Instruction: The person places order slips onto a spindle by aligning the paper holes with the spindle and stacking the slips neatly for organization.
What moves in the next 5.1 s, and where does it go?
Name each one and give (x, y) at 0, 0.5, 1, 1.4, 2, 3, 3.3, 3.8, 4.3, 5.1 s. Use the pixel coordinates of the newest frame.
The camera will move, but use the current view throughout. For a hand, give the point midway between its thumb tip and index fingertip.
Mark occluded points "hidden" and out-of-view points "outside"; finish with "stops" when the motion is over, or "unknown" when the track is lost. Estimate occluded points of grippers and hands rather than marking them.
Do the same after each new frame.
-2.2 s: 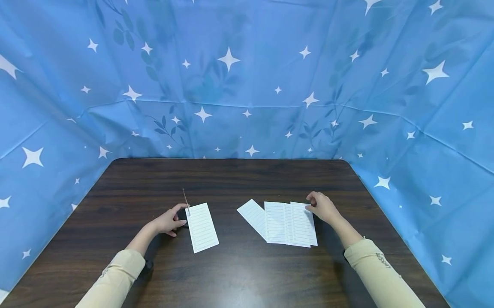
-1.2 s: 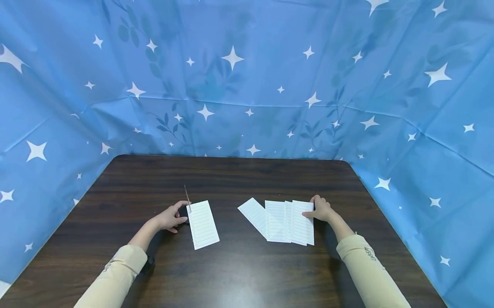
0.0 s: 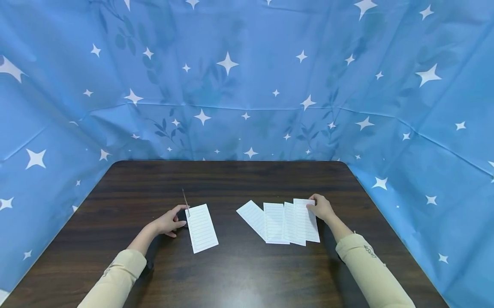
white lined order slip: (306, 220) (302, 216) (290, 211) (275, 212) (253, 213) (222, 212) (222, 213) (214, 207) (195, 203) (196, 198)
left hand: (190, 216) (189, 216) (189, 216) (189, 216) (190, 215) (185, 213) (186, 213) (179, 202) (178, 188) (186, 186)
right hand: (313, 205) (306, 201) (294, 195) (281, 195) (258, 197) (227, 196) (227, 197) (218, 190) (200, 185) (200, 180)

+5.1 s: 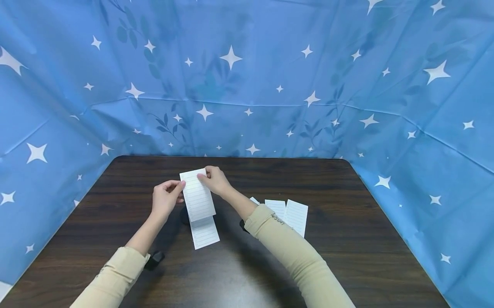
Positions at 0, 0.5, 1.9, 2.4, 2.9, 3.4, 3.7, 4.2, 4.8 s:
white lined order slip: (198, 195) (197, 194) (197, 197) (198, 196) (199, 197) (198, 198) (198, 200) (201, 209) (201, 219)
left hand: (187, 183) (188, 184) (187, 183) (188, 183) (188, 183) (186, 184) (186, 187) (188, 197) (190, 209)
right hand: (202, 177) (201, 181) (206, 193) (207, 192) (207, 193) (207, 194) (207, 196) (212, 205) (215, 217)

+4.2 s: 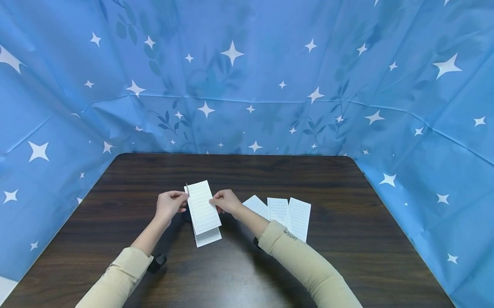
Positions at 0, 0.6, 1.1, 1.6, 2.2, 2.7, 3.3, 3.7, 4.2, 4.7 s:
white lined order slip: (202, 207) (203, 217) (205, 220) stops
left hand: (189, 196) (192, 208) (193, 210) (193, 211) (191, 209) stops
right hand: (213, 204) (216, 215) (217, 218) (218, 218) (218, 217) (218, 218) (220, 215) (227, 215) (242, 214) (264, 211)

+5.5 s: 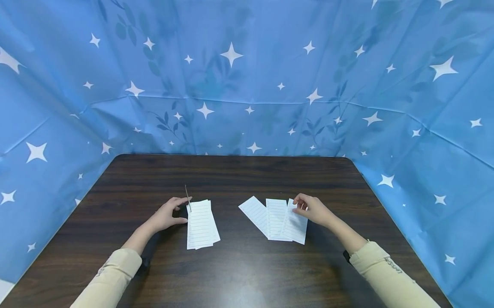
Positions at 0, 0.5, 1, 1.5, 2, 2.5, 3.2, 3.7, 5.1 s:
white lined order slip: (296, 222) (296, 222) (296, 222) (296, 221) (296, 221) (300, 207) (298, 195) (285, 198) (267, 202)
right hand: (297, 208) (300, 212) (301, 212) (301, 218) (301, 221) (307, 209) (310, 199) (300, 202) (283, 207)

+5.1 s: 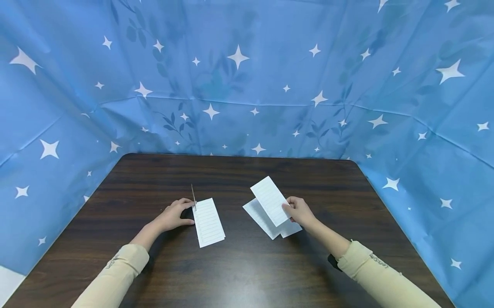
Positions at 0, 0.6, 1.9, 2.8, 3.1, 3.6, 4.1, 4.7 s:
white lined order slip: (272, 201) (249, 201) (211, 192) (204, 193) (203, 194) (205, 194) (205, 195) (206, 207)
left hand: (198, 213) (198, 213) (190, 179) (193, 182) (193, 183) (195, 183) (194, 184) (195, 194)
right hand: (287, 207) (264, 208) (226, 200) (218, 201) (217, 201) (218, 202) (218, 205) (220, 216)

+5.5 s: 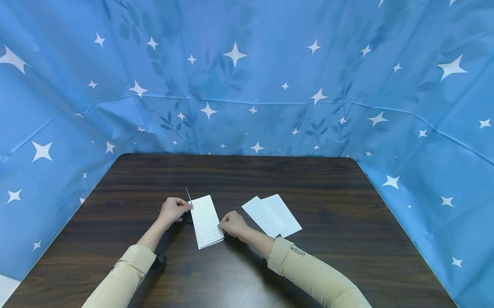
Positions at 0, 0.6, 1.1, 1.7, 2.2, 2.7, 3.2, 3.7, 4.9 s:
right hand: (223, 231) (227, 231) (226, 233) (224, 229) (228, 228) (237, 229) (248, 220) (272, 211) (284, 210)

